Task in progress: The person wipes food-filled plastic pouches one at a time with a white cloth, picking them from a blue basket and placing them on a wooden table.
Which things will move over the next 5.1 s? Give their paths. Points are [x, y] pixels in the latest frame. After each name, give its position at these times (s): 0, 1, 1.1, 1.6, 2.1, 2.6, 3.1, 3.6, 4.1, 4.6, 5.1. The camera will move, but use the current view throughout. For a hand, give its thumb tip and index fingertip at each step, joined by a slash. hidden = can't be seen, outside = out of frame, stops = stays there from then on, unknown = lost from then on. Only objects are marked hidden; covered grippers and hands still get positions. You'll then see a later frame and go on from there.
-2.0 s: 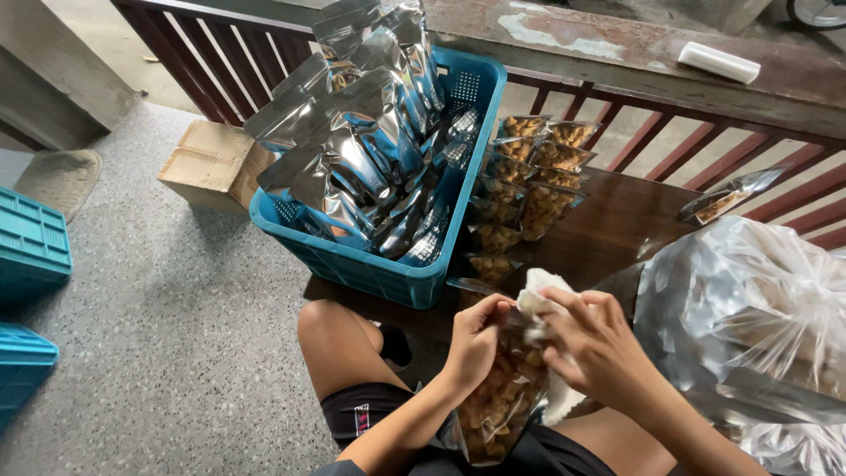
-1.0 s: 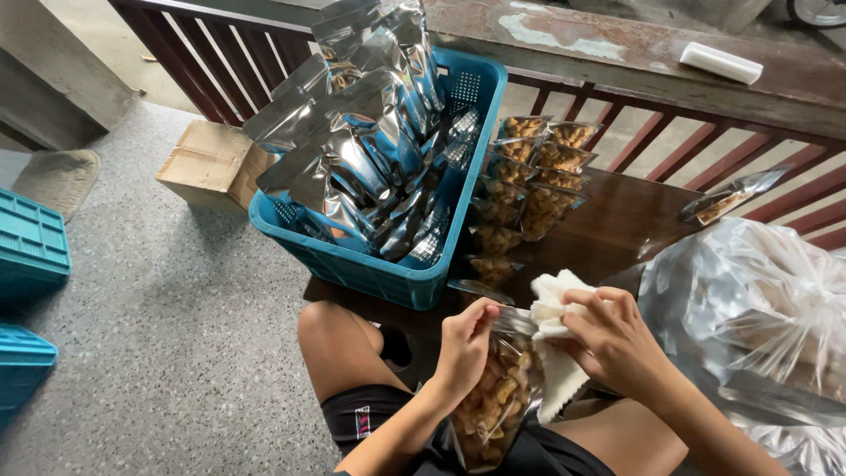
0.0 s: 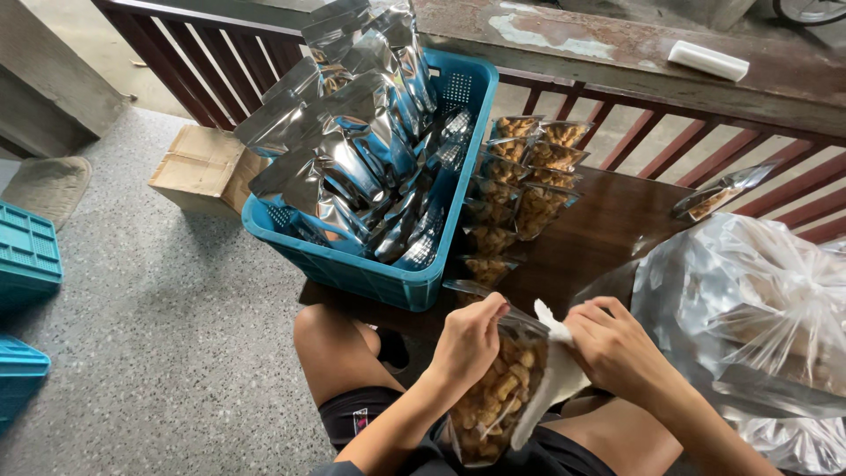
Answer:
white cloth: [558, 364] [576, 317] [559, 298] [565, 287] [523, 275] [507, 345] [548, 278] [554, 385] [589, 324] [532, 347] [579, 348]
silver and clear snack pouch: [497, 386] [512, 366] [522, 360] [516, 331] [512, 336] [486, 288] [513, 308] [533, 296] [543, 281] [529, 268] [569, 280]
left hand: [501, 309]/[502, 310] [492, 280]/[495, 281] [499, 277]/[500, 276] [532, 318]/[524, 288] [462, 300]/[512, 278] [439, 267]/[478, 250] [497, 311]/[536, 283] [479, 265]/[522, 278] [487, 271]/[540, 262] [500, 268]/[518, 244] [547, 259]/[560, 252]
right hand: [568, 346]/[566, 330] [568, 343]/[558, 338] [571, 341]/[551, 326] [566, 326]/[565, 302] [492, 326]/[498, 282] [551, 366]/[508, 344] [518, 309]/[542, 267] [584, 364]/[581, 323] [518, 345]/[512, 300] [525, 313]/[576, 277] [640, 341]/[593, 312]

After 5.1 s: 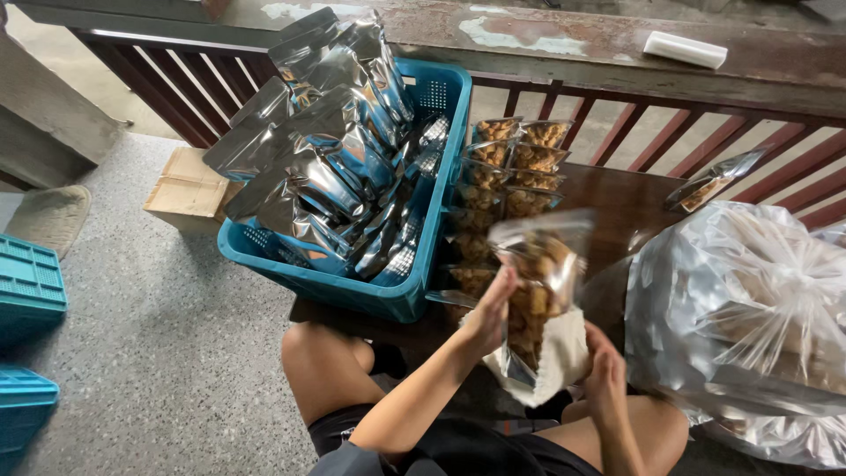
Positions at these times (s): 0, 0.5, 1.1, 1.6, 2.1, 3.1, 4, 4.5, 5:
white cloth: [553, 360] [567, 297] [563, 274] [535, 266] [514, 303] [560, 368] [579, 319] [502, 338] [511, 338]
silver and clear snack pouch: [537, 291] [550, 270] [534, 224] [511, 242] stops
silver and clear snack pouch: [274, 212] [274, 212] [274, 212] [274, 212] [259, 212] [486, 391] [492, 404] [482, 409] [487, 410]
left hand: [510, 272]/[529, 261] [541, 254]/[529, 234] [535, 218]/[522, 172] [319, 175]/[269, 146] [284, 200]/[241, 168] [477, 303]/[481, 321] [512, 332]/[511, 319] [489, 328]/[488, 324] [488, 322]/[490, 328]
right hand: [612, 350]/[566, 321] [575, 270]/[575, 262] [543, 236]/[545, 230] [546, 249]/[562, 247] [550, 255]/[560, 269] [597, 311]/[593, 317] [632, 325]/[597, 304] [513, 377]/[505, 331] [538, 375]/[518, 350]

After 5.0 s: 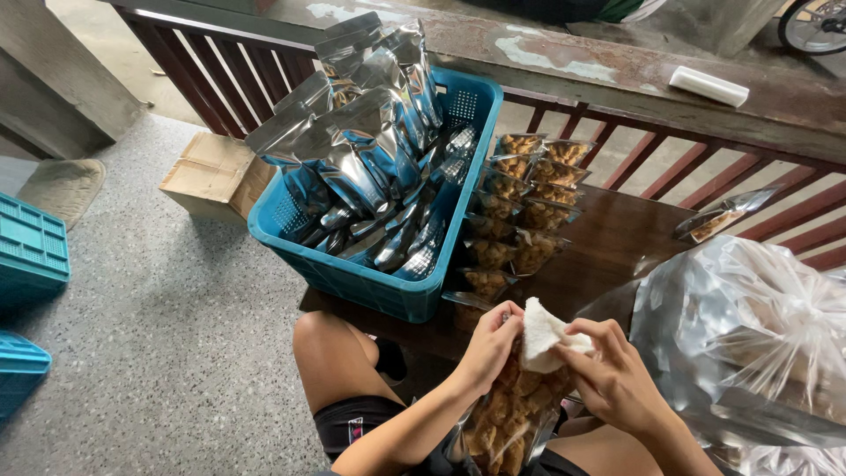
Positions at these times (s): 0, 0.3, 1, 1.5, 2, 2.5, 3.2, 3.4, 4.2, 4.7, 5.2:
white cloth: [547, 337] [546, 345] [561, 348] [570, 335] [586, 370] [580, 351] [573, 384] [565, 390] [574, 392] [576, 337] [585, 335]
silver and clear snack pouch: [512, 407] [513, 408] [521, 412] [527, 406] [531, 408] [524, 400] [530, 420] [525, 421] [530, 421] [513, 364] [537, 345]
left hand: [523, 321]/[525, 326] [529, 326]/[534, 329] [535, 323]/[547, 332] [533, 316]/[555, 329] [541, 326]/[569, 338] [522, 317]/[546, 327] [536, 362]/[553, 348] [525, 350]/[541, 338] [536, 339]/[547, 334] [497, 280]/[507, 288] [558, 276]/[542, 250]
right hand: [571, 375]/[555, 349] [566, 372]/[567, 345] [561, 354]/[542, 336] [589, 366]/[576, 336] [596, 358]/[565, 340] [586, 355]/[569, 338] [558, 365]/[542, 329] [558, 350]/[551, 334] [558, 354]/[561, 331] [571, 338]/[569, 312] [584, 342]/[563, 319]

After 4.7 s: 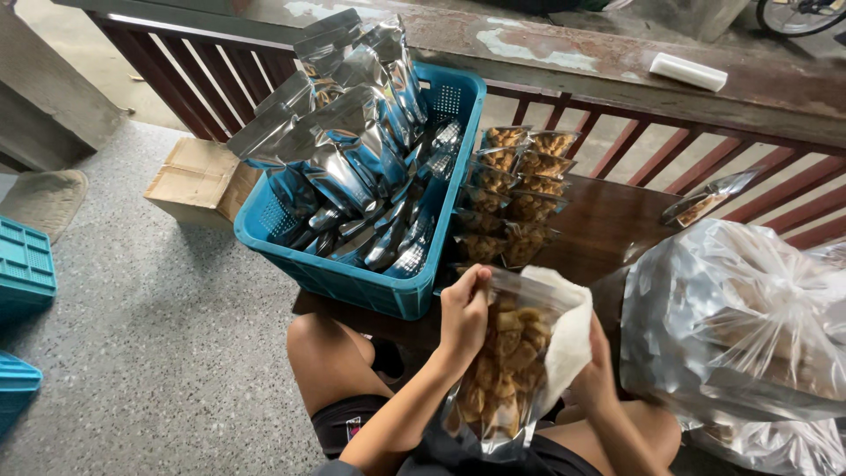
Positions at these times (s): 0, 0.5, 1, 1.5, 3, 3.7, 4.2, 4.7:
white cloth: [566, 331] [575, 328] [564, 331] [563, 289] [533, 347] [530, 388] [545, 340] [503, 341]
silver and clear snack pouch: [505, 360] [534, 341] [557, 294] [546, 322] [488, 281] [515, 298] [540, 302] [511, 297]
left hand: [486, 277]/[496, 284] [544, 271]/[528, 246] [547, 317]/[526, 265] [546, 353]/[537, 267] [436, 275]/[471, 257] [468, 273]/[504, 262] [490, 341]/[515, 272] [462, 309]/[508, 292]
right hand: [561, 332]/[558, 306] [574, 335]/[553, 313] [571, 358]/[576, 307] [566, 286]/[555, 264] [509, 365]/[535, 331] [506, 390]/[525, 330] [526, 297]/[613, 279] [483, 343]/[485, 295]

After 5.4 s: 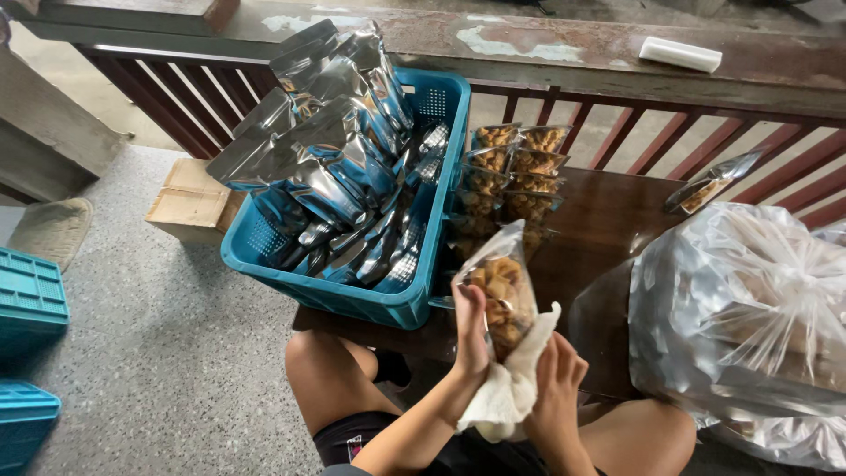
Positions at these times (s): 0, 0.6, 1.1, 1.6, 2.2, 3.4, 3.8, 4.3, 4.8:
white cloth: [509, 383] [576, 312] [548, 292] [569, 283] [511, 283] [526, 364] [514, 361] [538, 348] [610, 321]
silver and clear snack pouch: [500, 291] [567, 281] [527, 262] [513, 272] stops
silver and clear snack pouch: [322, 152] [322, 152] [322, 152] [322, 152] [327, 148] [506, 361] [479, 397] [485, 431] [480, 439]
left hand: [469, 291]/[472, 265] [551, 262]/[555, 244] [518, 265]/[527, 253] [388, 193]/[378, 191] [359, 160]/[332, 169] [477, 358]/[468, 317] [488, 347]/[477, 320] [489, 349]/[488, 333] [484, 333]/[484, 336]
right hand: [507, 373]/[540, 334] [590, 294]/[588, 279] [552, 278]/[558, 263] [612, 302]/[592, 251] [558, 265]/[525, 254] [519, 369]/[515, 342] [525, 378]/[519, 350] [547, 372]/[540, 357] [674, 363]/[614, 317]

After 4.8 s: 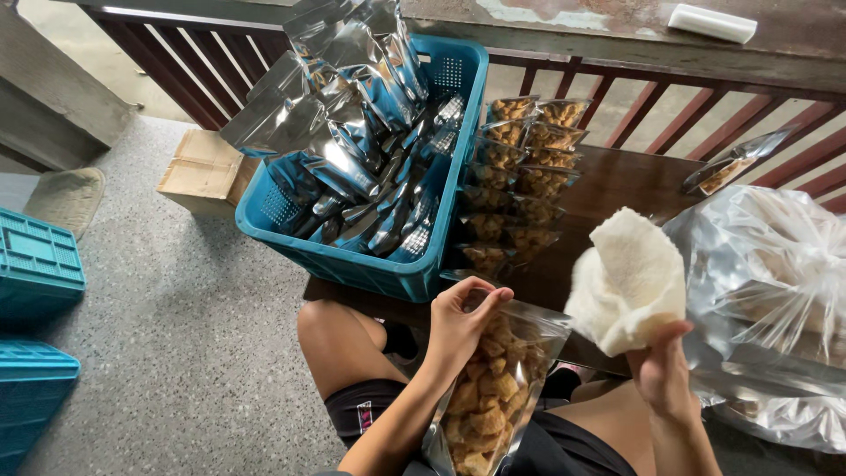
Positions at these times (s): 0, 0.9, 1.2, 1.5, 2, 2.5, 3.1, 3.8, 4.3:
white cloth: [628, 284] [538, 288] [533, 329] [527, 330] [558, 336] [518, 324] [564, 324] [500, 326] [540, 333]
silver and clear snack pouch: [496, 390] [492, 393] [487, 408] [491, 409] [493, 394] [486, 399] [496, 395] [489, 401] [485, 395]
left hand: [503, 291]/[503, 295] [497, 318]/[511, 309] [493, 335]/[510, 309] [507, 311]/[514, 318] [506, 303]/[523, 305] [501, 309]/[511, 307] [492, 312]/[491, 317] [486, 342]/[494, 325] [478, 316]/[482, 313]
right hand: [692, 323]/[631, 282] [533, 329]/[539, 306] [534, 339]/[517, 319] [523, 352]/[507, 317] [563, 355]/[560, 330] [514, 351]/[498, 318] [555, 364]/[573, 345] [506, 348]/[504, 322] [547, 361]/[543, 337]

